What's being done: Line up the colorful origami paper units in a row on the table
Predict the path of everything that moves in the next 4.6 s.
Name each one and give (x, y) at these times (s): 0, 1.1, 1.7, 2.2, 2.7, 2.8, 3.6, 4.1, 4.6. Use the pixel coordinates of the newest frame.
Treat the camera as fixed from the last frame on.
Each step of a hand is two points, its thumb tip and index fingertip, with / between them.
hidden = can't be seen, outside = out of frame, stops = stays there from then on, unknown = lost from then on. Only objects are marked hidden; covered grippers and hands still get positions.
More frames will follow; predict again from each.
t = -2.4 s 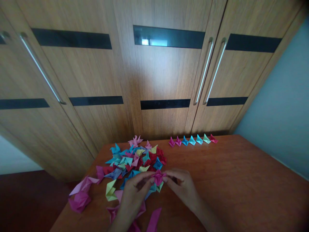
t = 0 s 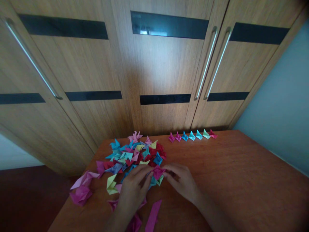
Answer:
magenta origami boat: (158, 172) (222, 136) (219, 133) stops
yellow origami boat: (144, 163) (144, 163) (144, 163) (144, 163) (144, 163) (144, 163) (142, 162) (141, 161) (152, 168)
left hand: (151, 173)/(155, 170) (151, 175)/(154, 169) (151, 175)/(154, 169) (150, 175)/(153, 169) (146, 171)/(147, 165) (139, 166)/(140, 161) (145, 169)/(149, 163) (140, 163)/(141, 157) (147, 168)/(149, 165)
right hand: (165, 174)/(160, 172) (226, 138)/(227, 139) (222, 135)/(224, 135) (221, 135)/(224, 136) (226, 137)/(228, 136) (229, 138)/(230, 138) (191, 150)/(191, 149) (191, 151)/(190, 150) (166, 169)/(163, 164)

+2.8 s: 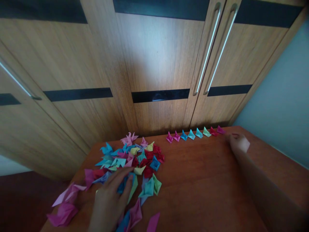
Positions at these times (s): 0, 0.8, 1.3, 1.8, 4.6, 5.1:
yellow origami boat: (140, 170) (136, 171) (133, 171) (146, 180) (227, 128) (227, 128)
left hand: (132, 178)/(133, 170) (139, 178)/(144, 170) (132, 174)/(133, 166) (140, 181)/(143, 176) unknown
right hand: (230, 136)/(232, 135) (191, 153)/(190, 150) (191, 153)/(190, 151) (164, 180)/(160, 173) (229, 131)/(232, 133) (228, 132)/(232, 134)

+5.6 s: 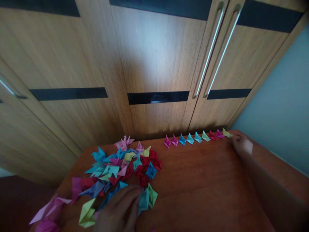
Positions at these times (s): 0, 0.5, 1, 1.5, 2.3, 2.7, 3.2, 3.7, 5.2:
teal origami boat: (144, 199) (144, 199) (144, 199) (143, 190) (147, 196) (150, 199) (163, 170) (174, 151) (174, 148)
left hand: (137, 201)/(142, 192) (135, 201)/(142, 190) (136, 215)/(145, 202) (132, 203)/(142, 189) (136, 202)/(143, 196) (140, 204)/(147, 201) (136, 201)/(141, 188) (137, 206)/(144, 195) (143, 209)/(147, 199)
right hand: (233, 137)/(235, 135) (225, 150)/(226, 148) (186, 162)/(185, 157) (186, 163)/(184, 159) (156, 205)/(152, 195) (156, 203)/(154, 199) (171, 178)/(171, 180) (177, 155)/(179, 155) (183, 158)/(185, 162)

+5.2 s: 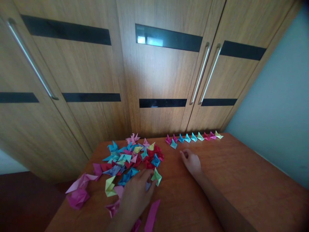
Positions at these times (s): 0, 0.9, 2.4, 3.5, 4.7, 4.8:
light green origami boat: (156, 177) (175, 165) (181, 143) stops
pink origami boat: hidden hidden hidden (149, 191) (186, 157) (186, 156)
left hand: (152, 180)/(155, 175) (172, 171)/(175, 173) (171, 152)/(172, 150) (140, 194)/(146, 189) (182, 160)/(184, 160) (182, 159)/(185, 159)
right hand: (181, 151)/(183, 155) (189, 154)/(187, 156) (191, 156)/(189, 157) (181, 164)/(178, 165) (192, 152)/(188, 156) (193, 151)/(189, 155)

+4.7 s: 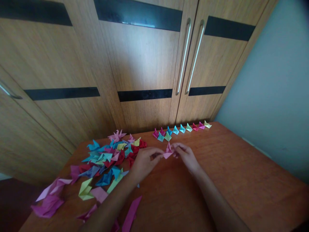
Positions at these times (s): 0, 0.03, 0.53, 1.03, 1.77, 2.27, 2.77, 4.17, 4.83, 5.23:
pink origami boat: (168, 151) (169, 150) (177, 134) (176, 135) stops
magenta origami boat: outside outside outside outside outside outside (118, 206) (164, 164) hidden hidden
left hand: (163, 155)/(166, 155) (164, 154)/(167, 154) (180, 141)/(179, 138) (178, 142)/(177, 137) (144, 165)/(145, 164) unknown
right hand: (175, 146)/(172, 150) (177, 145)/(174, 149) (183, 147)/(180, 147) (183, 147)/(181, 147) (174, 153)/(172, 156) (159, 169)/(155, 171) (158, 169)/(155, 172) (165, 154)/(164, 161) (166, 162)/(164, 161) (166, 162)/(164, 163)

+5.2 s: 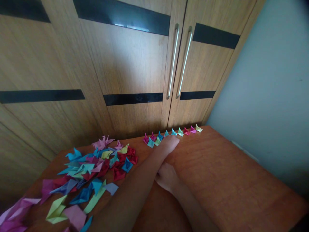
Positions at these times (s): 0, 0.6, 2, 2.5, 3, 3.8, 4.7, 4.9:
dusty pink origami boat: outside outside hidden (101, 216) (113, 191) (156, 160) (180, 138) (180, 138)
flat blue folded paper strip: (87, 225) (87, 225) (87, 225) outside outside stops
left hand: (180, 146)/(180, 141) (153, 150)/(156, 150) unknown
right hand: (154, 172)/(153, 173) (156, 169)/(154, 171) (162, 160)/(164, 163) (149, 175)/(149, 178) (149, 173)/(148, 176) (162, 161)/(161, 162) (181, 141)/(183, 140) (181, 141)/(184, 142)

